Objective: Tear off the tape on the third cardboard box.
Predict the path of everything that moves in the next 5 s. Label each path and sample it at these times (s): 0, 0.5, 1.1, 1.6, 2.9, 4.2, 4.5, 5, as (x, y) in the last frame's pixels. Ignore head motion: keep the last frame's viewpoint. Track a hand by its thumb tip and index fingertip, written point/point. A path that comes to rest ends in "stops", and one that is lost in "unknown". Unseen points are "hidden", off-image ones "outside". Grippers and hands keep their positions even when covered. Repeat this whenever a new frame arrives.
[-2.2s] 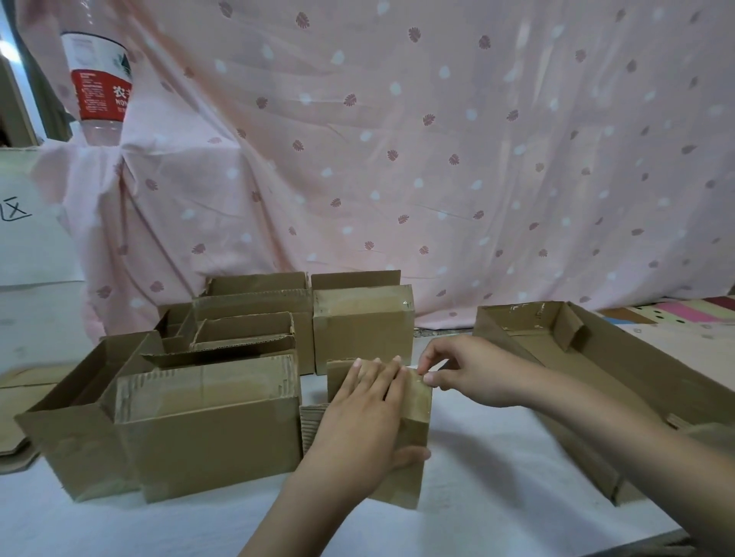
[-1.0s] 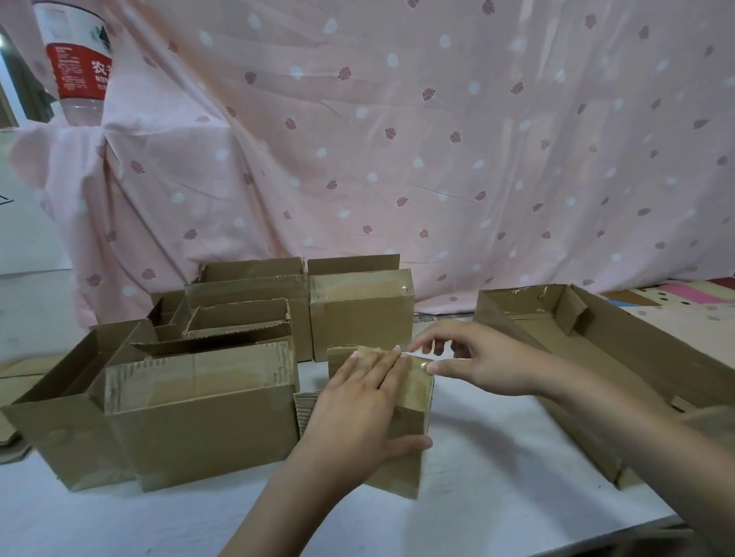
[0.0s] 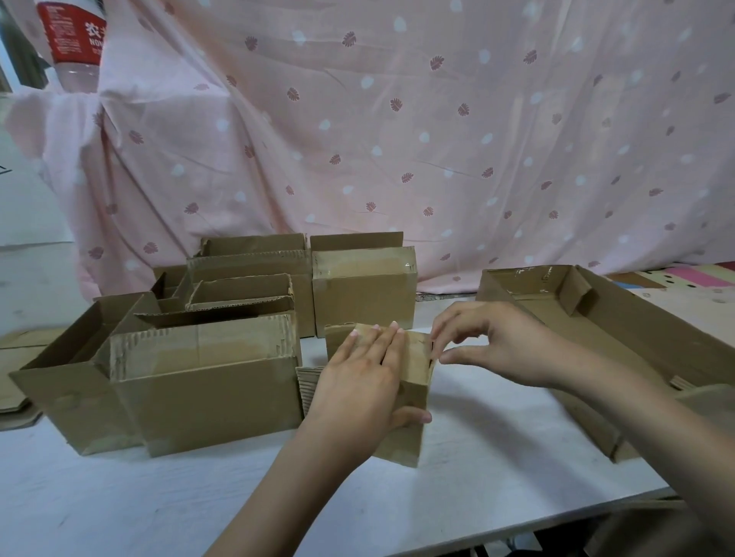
strip of clear packing tape: (431, 356) (425, 365) (427, 372) (426, 371) (441, 361) (455, 375) (442, 360) (449, 361)
right hand: (438, 357)/(430, 360) (418, 372)/(411, 361) (420, 373)/(426, 371) (424, 382)/(414, 368) (459, 363)/(479, 360) (451, 340)/(441, 346) (453, 346)/(444, 345) (443, 327)/(447, 343)

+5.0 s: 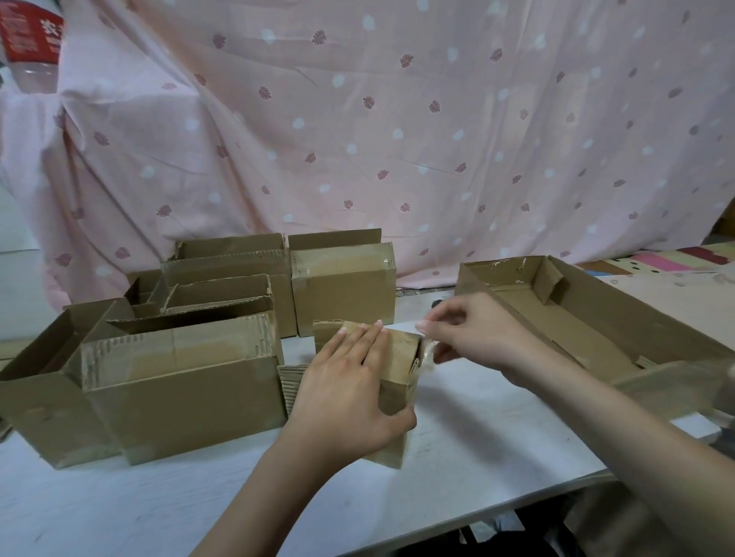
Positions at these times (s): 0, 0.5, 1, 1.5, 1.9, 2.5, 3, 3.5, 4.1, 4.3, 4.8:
strip of clear packing tape: (426, 351) (426, 356) (426, 362) (428, 338) (421, 350) (425, 352) (416, 385) (422, 358) (418, 358) (415, 364) (397, 384)
left hand: (418, 397)/(393, 311) (419, 398)/(392, 313) (418, 398)/(393, 314) (415, 401)/(388, 315) (415, 404)/(391, 317) (412, 410)/(388, 323) (416, 397)/(392, 314) (403, 380)/(391, 311) (415, 377)/(392, 309) (412, 376)/(392, 309) (383, 381)/(384, 317)
right hand: (420, 319)/(424, 334) (418, 346)/(411, 337) (424, 327)/(419, 337) (441, 314)/(432, 322) (413, 321)/(398, 332) (432, 332)/(417, 330) (414, 404)/(395, 374) (433, 369)/(426, 365) (429, 359)/(424, 347) (414, 365)/(416, 357) (391, 382)/(407, 379)

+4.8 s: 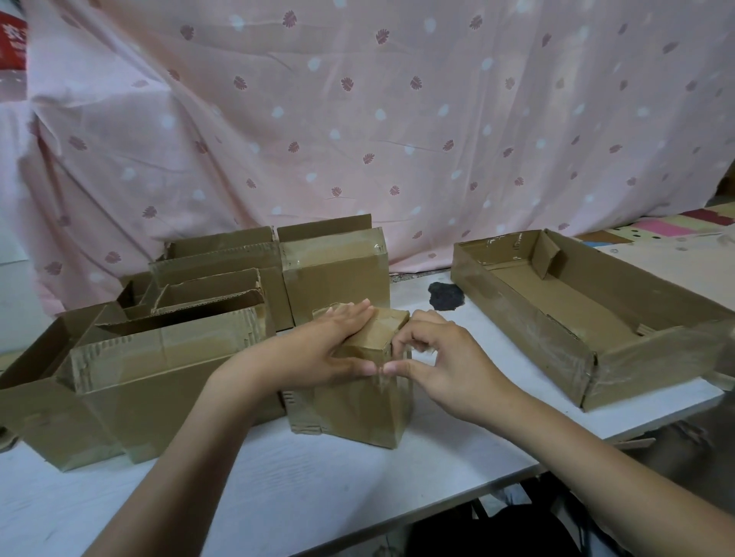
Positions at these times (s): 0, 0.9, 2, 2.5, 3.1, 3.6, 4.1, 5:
small brown cardboard box: (351, 379) (354, 379) (361, 372) (363, 371) (358, 375) (362, 376) (359, 375) (409, 408)
strip of clear packing tape: (387, 368) (396, 371) (405, 347) (414, 346) (424, 335) (425, 341) (403, 337) (358, 339)
left hand: (375, 366)/(373, 302) (379, 360)/(378, 300) (393, 349)/(379, 294) (388, 352)/(377, 295) (411, 355)/(378, 321) (413, 359)/(428, 315) (396, 356)/(407, 311) (354, 331)/(353, 336)
right hand: (382, 366)/(397, 362) (396, 362)/(405, 363) (412, 345)/(410, 343) (423, 358)/(411, 343) (447, 312)/(443, 321) (410, 347)/(421, 332) (409, 333)/(397, 326) (360, 340)/(356, 338)

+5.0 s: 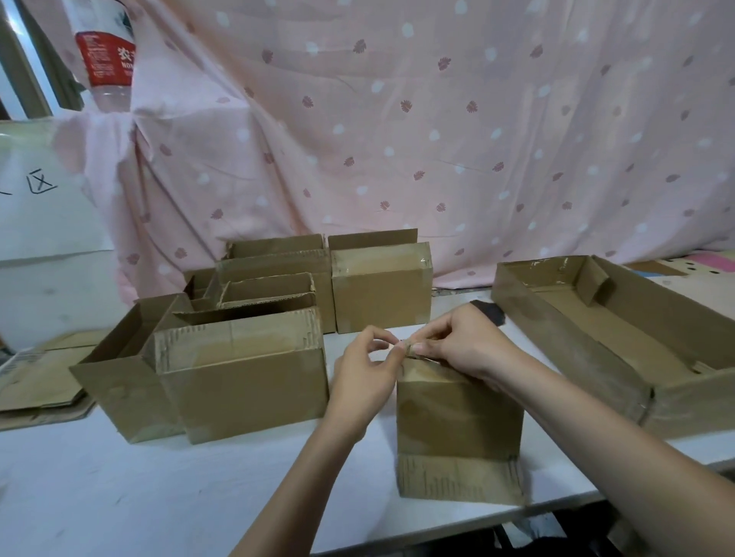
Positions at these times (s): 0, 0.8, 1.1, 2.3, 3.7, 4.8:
small brown cardboard box: (456, 419) (453, 421) (451, 415) (436, 401) stops
strip of clear packing tape: (408, 348) (407, 352) (426, 337) (507, 332) (472, 341) (475, 350)
left hand: (406, 339)/(403, 344) (399, 360)/(402, 366) (407, 349)/(400, 364) (422, 400)/(436, 348) (439, 399)/(428, 332) (438, 397)/(426, 334)
right hand: (410, 348)/(407, 346) (413, 347)/(406, 345) (431, 331)/(422, 331) (510, 340)/(508, 332) (480, 340)/(457, 345) (469, 354)/(462, 340)

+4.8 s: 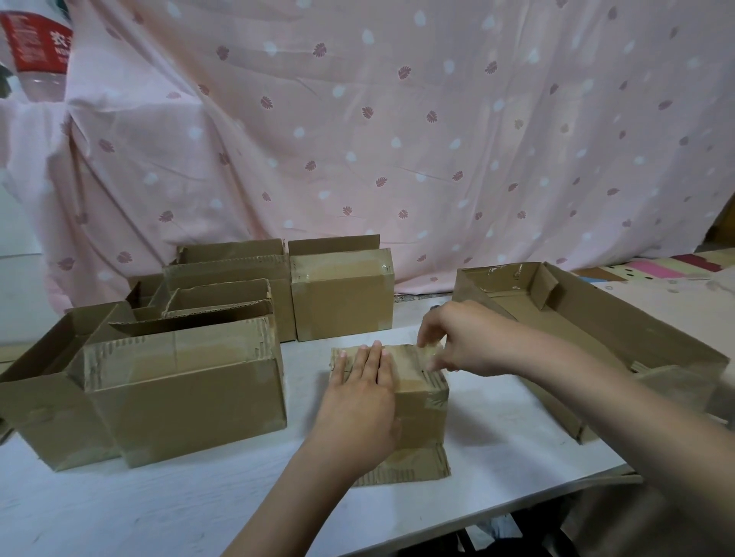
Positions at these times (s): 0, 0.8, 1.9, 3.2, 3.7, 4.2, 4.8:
small brown cardboard box: (390, 410) (388, 408) (386, 389) (357, 415) stops
strip of clear packing tape: (432, 357) (418, 357) (440, 387) (415, 406) (417, 402) (425, 408) (413, 399)
left hand: (396, 405)/(384, 341) (393, 403)/(383, 340) (394, 429)/(406, 324) (406, 440)/(384, 319) (419, 427)/(383, 316) stops
right hand: (427, 361)/(419, 347) (392, 366)/(387, 311) (424, 325)/(442, 345) (399, 371)/(403, 383) (404, 390)/(391, 374) (409, 395)/(418, 398) (415, 405)/(410, 402)

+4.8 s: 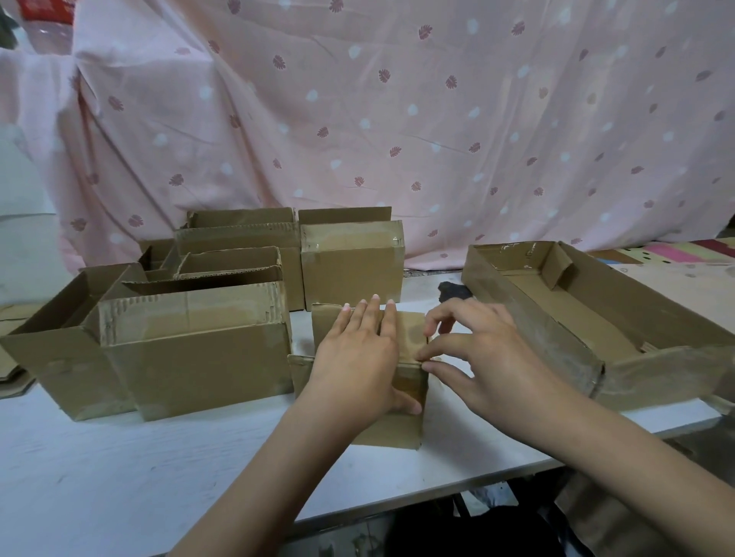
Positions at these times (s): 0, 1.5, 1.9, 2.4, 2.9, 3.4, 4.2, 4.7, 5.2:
small brown cardboard box: (367, 377) (367, 378) (366, 379) (366, 378) (364, 378) (371, 374) (409, 357) (445, 345) (445, 344)
strip of clear packing tape: (421, 365) (466, 352) (456, 338) (447, 321) (441, 325) (443, 322) (519, 298) (578, 303) (574, 336)
left hand: (425, 393)/(393, 286) (412, 360)/(402, 298) (407, 358)/(402, 300) (431, 392)/(403, 295) (345, 381)/(399, 298) (358, 380)/(400, 295) (425, 362)/(433, 284) (465, 348)/(470, 277) (468, 349)/(471, 276)
right hand: (422, 372)/(418, 368) (463, 307)/(445, 311) (463, 296)/(447, 292) (439, 301)/(422, 303) (442, 315)/(426, 285) (452, 311)/(432, 316) (517, 305)/(515, 295) (581, 303)/(589, 306) (574, 340)/(579, 340)

